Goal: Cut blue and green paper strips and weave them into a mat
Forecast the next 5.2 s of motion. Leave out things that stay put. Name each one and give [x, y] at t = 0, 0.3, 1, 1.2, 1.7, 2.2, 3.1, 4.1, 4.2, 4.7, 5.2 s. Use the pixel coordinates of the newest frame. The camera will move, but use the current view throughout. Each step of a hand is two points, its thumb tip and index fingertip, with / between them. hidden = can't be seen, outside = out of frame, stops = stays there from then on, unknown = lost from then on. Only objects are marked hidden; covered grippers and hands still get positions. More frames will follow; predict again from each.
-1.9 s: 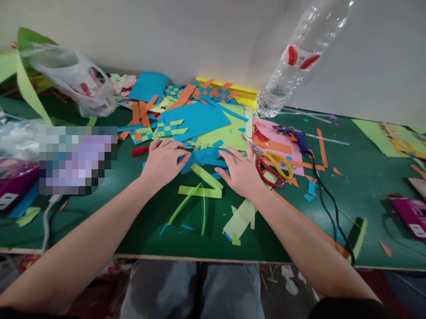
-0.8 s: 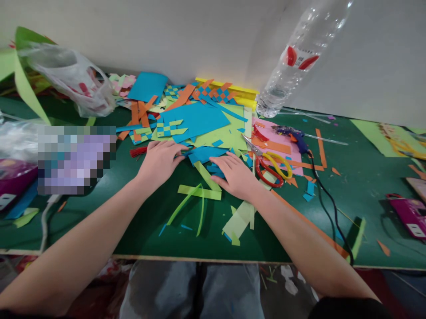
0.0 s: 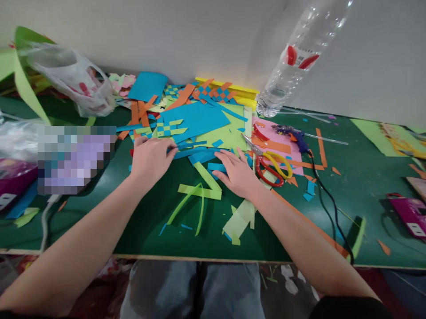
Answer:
folded blue paper strip: [203, 156] [203, 156] [205, 150] [210, 158] [197, 170] [197, 173] [208, 159] [209, 157] [209, 156] [211, 150] [227, 147]
left hand: [175, 148]/[175, 151] [180, 143]/[178, 143] [193, 151]/[193, 152] [201, 160]/[201, 153] [196, 147]/[207, 157] [206, 166]/[212, 155] [201, 161]/[201, 154] [195, 155]/[196, 155] [195, 154]/[195, 154] [195, 154]/[194, 149] [198, 173]/[200, 164]
right hand: [213, 172]/[214, 156] [211, 171]/[211, 154] [222, 162]/[217, 154] [216, 171]/[204, 156] [202, 188]/[197, 157] [202, 196]/[205, 165] [221, 161]/[221, 158] [223, 160]/[223, 160] [223, 159]/[224, 159] [231, 151]/[232, 152] [246, 141]/[246, 139]

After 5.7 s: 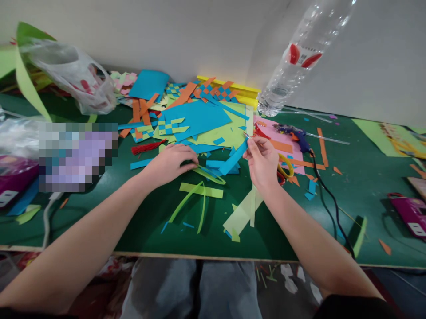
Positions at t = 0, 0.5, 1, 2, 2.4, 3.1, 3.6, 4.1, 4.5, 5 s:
folded blue paper strip: [234, 158] [236, 155] [256, 123] [223, 138] [233, 166] [233, 191] [220, 178] [221, 177] [218, 177] [237, 158]
folded green paper strip: [211, 175] [197, 139] [189, 124] [187, 140] [180, 146] [196, 162] [208, 154] [220, 148] [215, 148] [207, 142]
left hand: [197, 166]/[196, 167] [185, 142]/[186, 142] [174, 133]/[173, 134] [184, 145]/[184, 142] [187, 146]/[185, 142] [195, 148]/[194, 146] [198, 151]/[198, 137] [202, 165]/[207, 153] [204, 165]/[199, 167] [200, 156]/[193, 163]
right hand: [249, 139]/[251, 142] [250, 141]/[251, 139] [248, 139]/[247, 146] [234, 151]/[238, 150] [238, 151]/[241, 149] [225, 170]/[223, 169] [216, 178]/[216, 175] [223, 173]/[224, 166] [217, 177]/[218, 173] [242, 145]/[243, 144]

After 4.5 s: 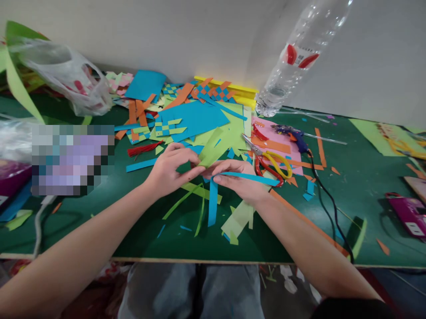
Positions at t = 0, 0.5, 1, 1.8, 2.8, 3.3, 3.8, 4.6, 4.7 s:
folded blue paper strip: [216, 180] [235, 160] [244, 153] [241, 160] [236, 153] [236, 152] [237, 147] stops
folded green paper strip: [211, 151] [203, 144] [207, 154] [202, 145] [206, 148] [208, 152] stops
left hand: [202, 167]/[196, 169] [197, 158]/[190, 164] [198, 160]/[195, 155] [189, 149]/[187, 146] [191, 143]/[187, 155] [192, 147]/[192, 159] stops
right hand: [215, 180]/[216, 175] [240, 147]/[241, 145] [242, 146]/[244, 143] [248, 149]/[247, 143] [243, 143]/[243, 142] [240, 144]/[240, 146] [238, 146]/[237, 146] stops

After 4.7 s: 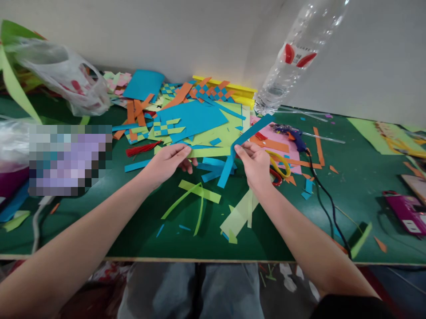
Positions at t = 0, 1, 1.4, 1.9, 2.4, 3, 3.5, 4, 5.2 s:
folded blue paper strip: [236, 146] [236, 148] [235, 148] [234, 148] [234, 148] [234, 148] [233, 152] [232, 153] [203, 165]
folded green paper strip: [209, 152] [208, 152] [208, 152] [209, 153] [209, 153] [209, 156] [209, 156] [212, 161] [214, 163]
left hand: [192, 148]/[193, 160] [191, 149]/[189, 163] [191, 149]/[189, 162] [192, 149]/[189, 162] [192, 150]/[189, 164] [193, 152]/[191, 164] [192, 152]/[191, 161] [196, 155]/[190, 169] [201, 153]/[196, 159]
right hand: [235, 145]/[235, 146] [236, 146]/[238, 147] [235, 146]/[236, 147] [234, 147]/[236, 148] [234, 147]/[236, 148] [233, 147]/[236, 148] [235, 145]/[238, 148] [234, 147]/[235, 145] [210, 168]/[211, 170]

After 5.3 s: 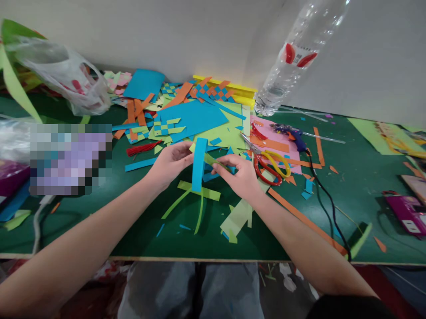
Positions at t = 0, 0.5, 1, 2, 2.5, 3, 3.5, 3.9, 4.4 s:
folded blue paper strip: [199, 165] [200, 163] [205, 172] [187, 179] [188, 180] [189, 181] [192, 187] stops
folded green paper strip: [212, 160] [224, 154] [221, 158] [219, 183] [221, 187] [221, 186] [221, 188] [220, 187] [218, 183]
left hand: [206, 156]/[200, 154] [203, 160]/[198, 152] [193, 143]/[203, 146] [208, 168]/[213, 150] [209, 168]/[214, 157] [210, 169]/[210, 167] [209, 169]/[210, 169] [209, 168]/[206, 170] [207, 167]/[204, 166]
right hand: [212, 165]/[213, 171] [226, 155]/[224, 161] [221, 158]/[219, 162] [209, 172]/[207, 168] [208, 174]/[207, 181] [211, 168]/[209, 176] [208, 173]/[212, 181] [205, 177]/[209, 182] [208, 176]/[208, 165]

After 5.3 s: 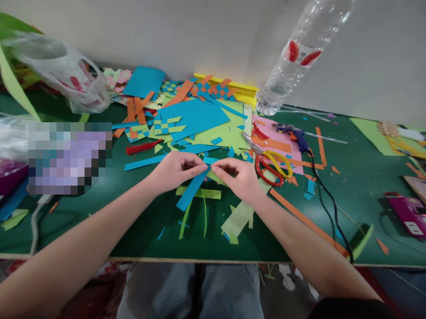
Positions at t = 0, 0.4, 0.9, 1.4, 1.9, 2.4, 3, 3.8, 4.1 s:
folded blue paper strip: [193, 188] [194, 186] [176, 160] [171, 156] [173, 164] [169, 162] [177, 166] [181, 168] [181, 168]
folded green paper strip: [218, 179] [222, 186] [202, 141] [192, 135] [203, 147] [198, 139] [207, 146] [211, 149] [210, 149]
folded blue paper strip: hidden hidden [218, 162] [221, 161] [244, 157] [231, 157] [225, 169] stops
left hand: [209, 169]/[205, 173] [210, 170]/[206, 176] [176, 135]/[180, 142] [169, 129]/[168, 137] [180, 140]/[176, 150] [178, 139]/[173, 147] [184, 143]/[181, 148] [187, 144]/[179, 152] [186, 144]/[182, 149]
right hand: [212, 169]/[210, 169] [212, 172]/[213, 175] [223, 162]/[224, 158] [226, 162]/[226, 162] [241, 141]/[229, 146] [230, 153]/[224, 148] [241, 156]/[224, 144] [245, 155]/[228, 141] [245, 155]/[228, 141]

